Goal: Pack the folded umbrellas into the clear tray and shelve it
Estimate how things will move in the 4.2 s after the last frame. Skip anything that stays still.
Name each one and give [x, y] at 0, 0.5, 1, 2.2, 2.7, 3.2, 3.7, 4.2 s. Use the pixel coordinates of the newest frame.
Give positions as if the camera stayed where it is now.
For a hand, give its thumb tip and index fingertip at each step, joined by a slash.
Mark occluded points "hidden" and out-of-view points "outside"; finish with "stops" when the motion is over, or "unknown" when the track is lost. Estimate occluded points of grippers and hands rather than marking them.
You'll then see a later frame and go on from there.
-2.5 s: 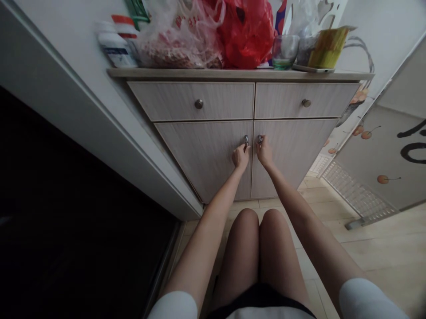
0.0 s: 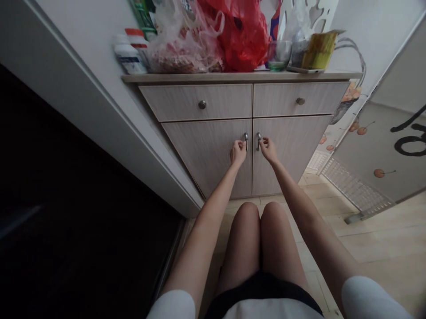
left cabinet door: [212, 156] [212, 156] [213, 161] [164, 193] [151, 195] [143, 192] stops
right cabinet door: [286, 153] [286, 153] [290, 157] [338, 176] [347, 173] [356, 170] stops
left hand: [244, 141]/[244, 144] [247, 143]/[249, 145] [243, 157]/[245, 160] [133, 220]/[135, 223] [120, 214]/[117, 227] [140, 237]/[138, 227] [246, 145]/[248, 147] [248, 141]/[250, 146]
right hand: [260, 139]/[260, 139] [257, 139]/[255, 142] [266, 150]/[263, 154] [372, 194]/[360, 192] unknown

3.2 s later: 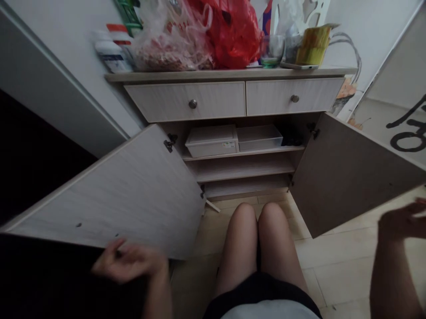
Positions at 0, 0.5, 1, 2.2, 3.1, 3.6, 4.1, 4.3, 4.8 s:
clear plastic tray: [258, 139] [258, 139] [259, 138] [257, 195] stops
navy folded umbrella: hidden hidden hidden [281, 131] [281, 131] [281, 131] [278, 129] [281, 134] [268, 165]
left hand: [127, 245]/[125, 234] [241, 144]/[243, 146] [243, 140]/[245, 145] [228, 212]/[231, 213] [233, 198]/[235, 193] [228, 201]/[229, 192] stops
right hand: [409, 198]/[399, 184] [286, 141]/[285, 137] [281, 137]/[278, 139] [288, 206]/[288, 209] [286, 178]/[284, 174] [280, 140]/[283, 138] [282, 141]/[284, 137] [287, 139]/[289, 137] [289, 170]/[287, 164]

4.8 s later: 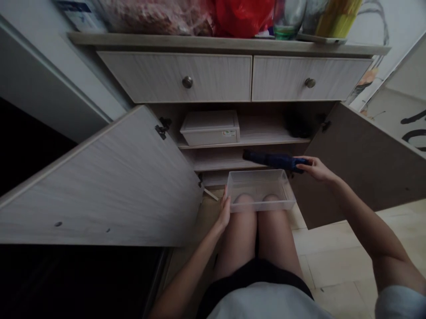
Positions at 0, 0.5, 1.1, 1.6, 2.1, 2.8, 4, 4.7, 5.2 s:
navy folded umbrella: [274, 160] [260, 181] [256, 181] [257, 177] stops
blue plaid folded umbrella: [294, 125] [294, 125] [294, 125] [294, 125] [290, 124] hidden [255, 187] stops
right hand: [295, 165]/[292, 158] [277, 181]/[271, 176] [277, 183]/[268, 176] [288, 132]/[294, 127] [291, 129]/[294, 127] unknown

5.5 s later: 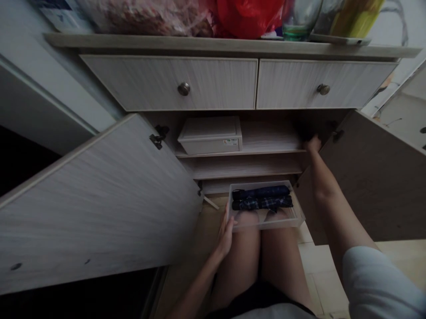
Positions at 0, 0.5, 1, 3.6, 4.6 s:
clear plastic tray: [264, 206] [265, 207] [266, 208] [267, 206] [291, 199]
white plastic drawer case: [211, 136] [211, 136] [211, 136] hidden [198, 171]
black patterned folded umbrella: [306, 132] [292, 147] [269, 204] [266, 215] [266, 215]
right hand: [304, 140]/[311, 135] [299, 154]/[302, 151] [294, 203]/[289, 195] [295, 198]/[286, 199] [320, 196]/[313, 198]

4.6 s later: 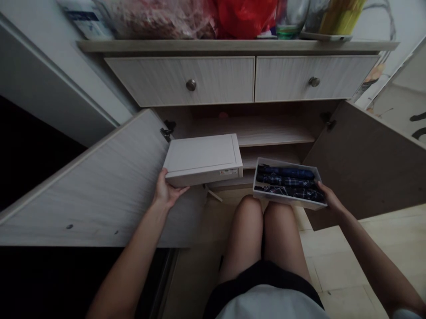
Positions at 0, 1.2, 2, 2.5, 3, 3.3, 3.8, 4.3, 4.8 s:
clear plastic tray: [288, 184] [281, 165] [284, 166] hidden hidden hidden hidden hidden hidden
white plastic drawer case: [203, 159] [226, 164] [247, 162] [252, 160] [251, 153] [253, 145] [250, 137] [249, 136] [249, 131]
left hand: [167, 169]/[176, 167] [191, 170]/[198, 170] [213, 168]/[219, 167] [219, 167]/[223, 166] [222, 158]/[226, 160] [228, 154]/[229, 153] [228, 141]/[229, 144] [234, 143]/[225, 134] [241, 146]/[237, 132]
right hand: [314, 180]/[308, 183] [304, 156]/[298, 161] [285, 153]/[278, 158] [287, 149]/[273, 155] [280, 158]/[281, 149] [282, 143]/[282, 137] [276, 133]/[278, 130] [267, 138]/[270, 126] [262, 146]/[255, 132]

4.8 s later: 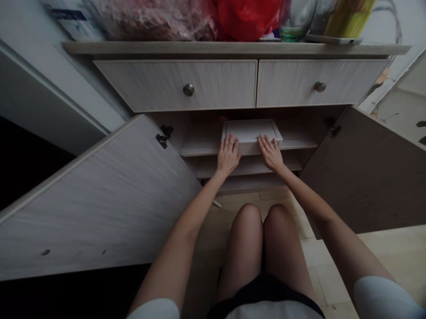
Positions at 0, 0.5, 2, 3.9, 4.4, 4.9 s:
left cabinet door: [116, 205] [116, 205] [116, 205] [127, 202] [190, 181] [209, 158]
right cabinet door: [373, 170] [373, 170] [373, 170] hidden [316, 162] [298, 151]
white plastic drawer case: [251, 137] [250, 131] [248, 126] [252, 130] [252, 130] hidden
left hand: [242, 153]/[237, 138] [242, 145]/[238, 130] [242, 132]/[238, 119] [56, 263]/[68, 230] [195, 211]/[190, 203] [247, 157]/[246, 154]
right hand: [264, 152]/[257, 138] [263, 144]/[257, 131] [260, 131]/[255, 121] unknown

